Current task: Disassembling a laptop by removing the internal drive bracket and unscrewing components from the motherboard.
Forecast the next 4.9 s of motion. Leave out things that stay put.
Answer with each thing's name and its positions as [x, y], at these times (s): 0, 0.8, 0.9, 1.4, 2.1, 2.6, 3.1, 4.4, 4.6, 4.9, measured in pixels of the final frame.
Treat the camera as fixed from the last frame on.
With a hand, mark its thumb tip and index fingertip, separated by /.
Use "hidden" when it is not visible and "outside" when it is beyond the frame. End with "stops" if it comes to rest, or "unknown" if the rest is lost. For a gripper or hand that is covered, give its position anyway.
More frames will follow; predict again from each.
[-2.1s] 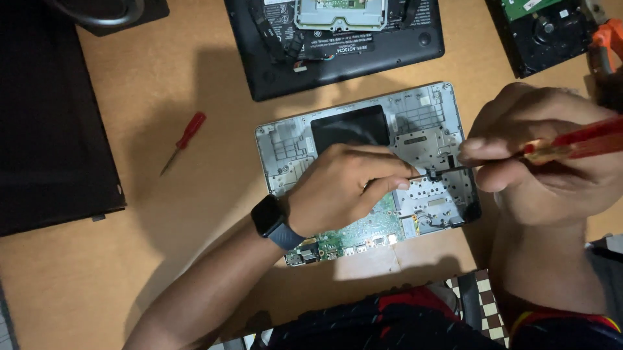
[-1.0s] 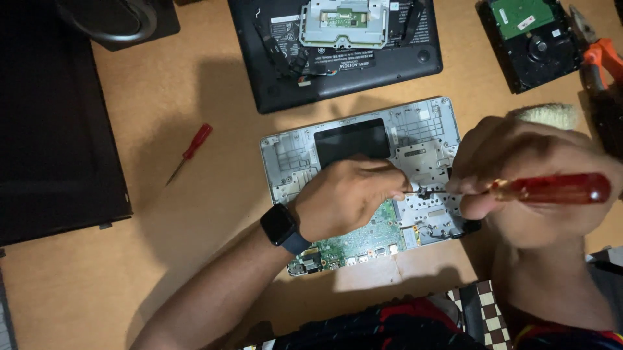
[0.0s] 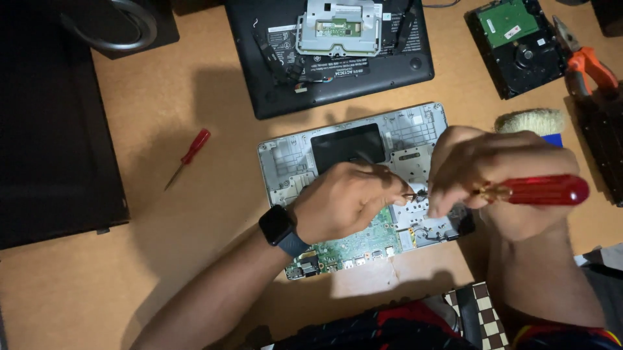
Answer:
long screwdriver with translucent red handle: [492, 192] [495, 185] [499, 180] [492, 192] [537, 185] [550, 134] [520, 145] [492, 216] [491, 216] [496, 232]
left hand: [397, 193]/[401, 203] [406, 201]/[411, 193] [402, 198]/[419, 187] [400, 195]/[409, 197] [390, 200]/[395, 193] [379, 158]/[385, 159] [419, 189]/[431, 182] [392, 214]/[401, 224] [390, 213]/[397, 225] [392, 218]/[402, 223]
right hand: [458, 200]/[447, 209] [450, 199]/[445, 188] [468, 192]/[485, 169] [452, 205]/[439, 187] [499, 199]/[486, 184] [521, 160]/[515, 136] [482, 172]/[473, 153] [458, 250]/[451, 217] [456, 248]/[450, 217] [458, 253]/[455, 232]

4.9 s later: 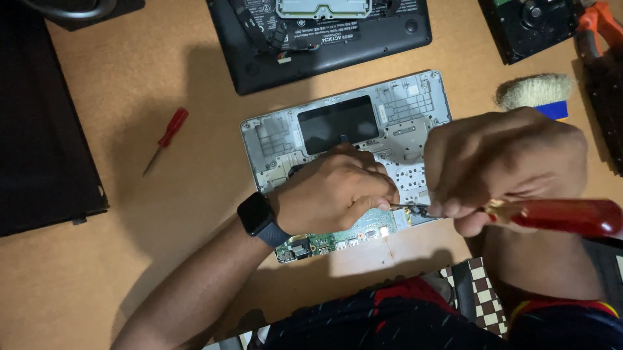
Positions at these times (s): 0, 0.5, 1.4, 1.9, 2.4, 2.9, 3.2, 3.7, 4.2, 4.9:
long screwdriver with translucent red handle: [496, 211] [497, 244] [501, 226] [508, 201] [514, 179] [578, 117] [568, 109] [491, 87] [468, 94] [480, 97]
left hand: [385, 197]/[396, 202] [400, 213]/[394, 217] [405, 215]/[415, 208] [407, 209]/[410, 205] [411, 213]/[410, 201] [382, 209]/[380, 212] [374, 195]/[369, 205] [408, 185]/[409, 187] [389, 167]/[400, 160] [417, 194]/[413, 145]
right hand: [455, 235]/[452, 213] [459, 239]/[452, 254] [454, 254]/[439, 236] [449, 240]/[431, 218] [458, 203]/[445, 199] [545, 152]/[511, 132] [534, 142]/[504, 120] [466, 120]/[446, 89] [443, 129]/[423, 96] [439, 134]/[432, 108]

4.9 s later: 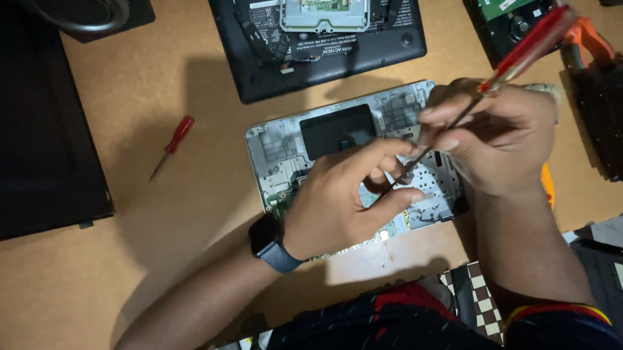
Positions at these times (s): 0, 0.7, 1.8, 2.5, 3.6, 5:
long screwdriver with translucent red handle: [472, 105] [500, 171] [497, 194] [499, 252] [484, 221] [504, 186]
left hand: [415, 196]/[411, 150] [399, 202]/[400, 209] [389, 195]/[397, 207] [388, 209]/[412, 217] [405, 222]/[407, 222] [392, 205]/[407, 201]
right hand: [435, 140]/[428, 116] [516, 163]/[474, 170] [468, 222]/[449, 197] [463, 252]/[452, 260] [450, 235]/[436, 235] [436, 210]/[427, 194]

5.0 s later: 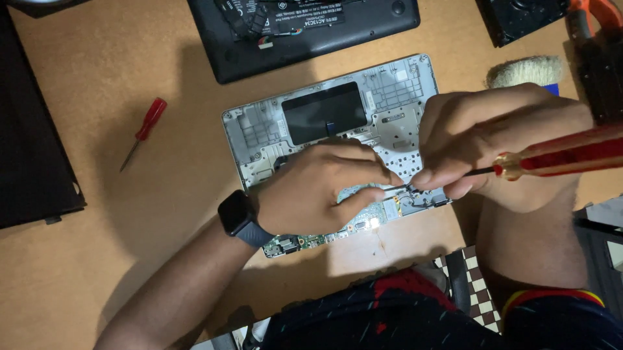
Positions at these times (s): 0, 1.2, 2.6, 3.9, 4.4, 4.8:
long screwdriver with translucent red handle: [504, 167] [490, 168] [524, 160] [501, 95] [525, 87] [533, 88]
left hand: [382, 190]/[398, 185] [392, 198]/[397, 186] [367, 193]/[384, 183] [384, 180]/[383, 179] [373, 186]/[377, 202] [391, 150]/[393, 175]
right hand: [428, 195]/[418, 178] [429, 203]/[437, 187] [442, 178]/[447, 169] [464, 131]/[468, 109] [491, 123]/[488, 96] [498, 122]/[497, 98]

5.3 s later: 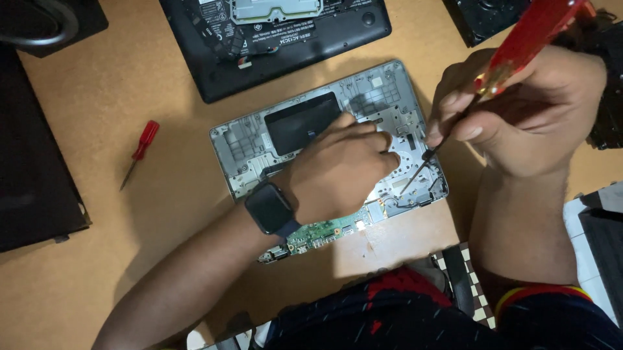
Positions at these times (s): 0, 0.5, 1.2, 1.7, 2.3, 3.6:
long screwdriver with translucent red handle: [484, 90] [477, 92] [482, 70] [470, 75] [374, 128] [236, 190]
left hand: [357, 173]/[375, 180] [362, 185]/[375, 196] [407, 156]/[408, 155] [382, 144]/[397, 141] [297, 198]/[304, 194] [212, 223]/[234, 209]
right hand: [453, 124]/[457, 100] [447, 126]/[451, 102] [449, 113]/[451, 87] [444, 115]/[443, 89] [321, 188]/[323, 153] [207, 224]/[216, 202]

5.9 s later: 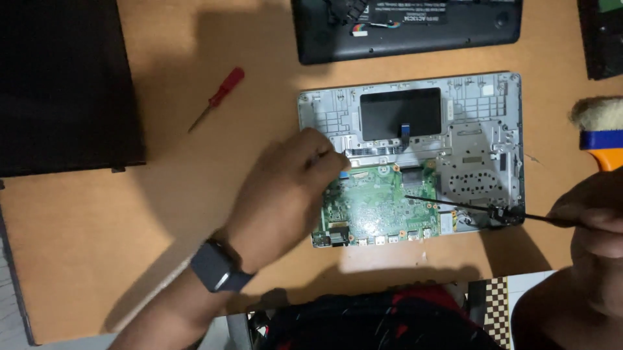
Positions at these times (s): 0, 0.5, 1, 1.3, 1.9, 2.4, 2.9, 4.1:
long screwdriver with translucent red handle: hidden [567, 228] [575, 229] [578, 227] [571, 229] [574, 230] [543, 268] [523, 286]
left hand: [303, 177]/[340, 166] [319, 157]/[328, 178] [336, 159]/[340, 172] [341, 179]/[354, 170] [343, 173]/[345, 170] [344, 165]/[344, 161] [349, 173]/[359, 160] [355, 172]/[349, 167]

